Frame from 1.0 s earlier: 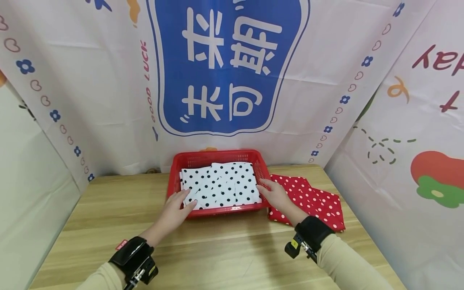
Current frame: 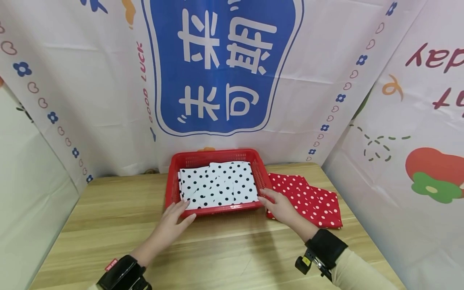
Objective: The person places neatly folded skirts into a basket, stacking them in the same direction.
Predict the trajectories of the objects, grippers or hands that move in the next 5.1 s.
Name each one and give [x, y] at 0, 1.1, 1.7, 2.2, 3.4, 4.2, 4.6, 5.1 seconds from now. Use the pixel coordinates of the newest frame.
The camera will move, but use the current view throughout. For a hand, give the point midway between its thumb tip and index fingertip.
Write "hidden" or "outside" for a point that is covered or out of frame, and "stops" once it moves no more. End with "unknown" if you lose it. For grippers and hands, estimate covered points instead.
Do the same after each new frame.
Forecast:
red skirt with white polka dots: [304, 201] [304, 201] [304, 201] [304, 201] [307, 209] [310, 217] [312, 222] [313, 230]
left hand: [187, 208] [189, 238] [183, 249] [181, 251] stops
right hand: [253, 194] [258, 220] [279, 216] [280, 219] [285, 215] [287, 222] [289, 228] [290, 236]

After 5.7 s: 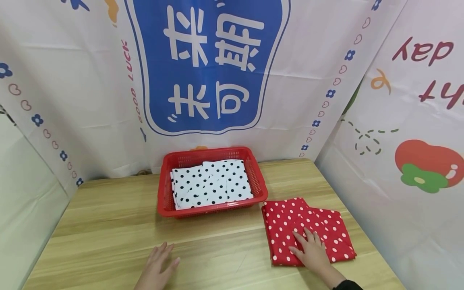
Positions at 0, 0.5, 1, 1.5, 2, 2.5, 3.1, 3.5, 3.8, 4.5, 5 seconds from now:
red skirt with white polka dots: [307, 234] [307, 234] [306, 241] [296, 246] [286, 249] [276, 250] [262, 252] [253, 254] [247, 254] [233, 256] [226, 255]
right hand: [285, 241] [287, 231] [286, 238] [274, 244] [265, 248] [254, 248] [241, 251] [231, 252] [226, 253] [211, 256] [205, 255]

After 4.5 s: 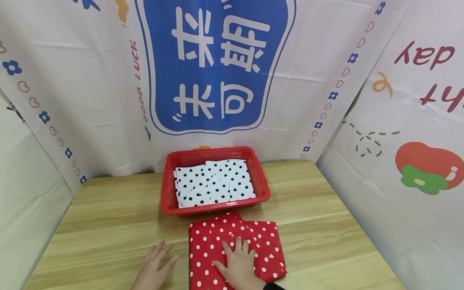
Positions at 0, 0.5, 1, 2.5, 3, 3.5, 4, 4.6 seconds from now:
red skirt with white polka dots: [236, 254] [229, 253] [229, 253] [230, 253] [229, 243] [224, 219] [220, 202] [216, 188]
left hand: [170, 250] [172, 250] [175, 252] [172, 254] [169, 240] [166, 212] [166, 197] [165, 184]
right hand: [213, 254] [208, 253] [264, 228] [270, 237] [272, 225] [266, 200] [258, 185] [252, 174]

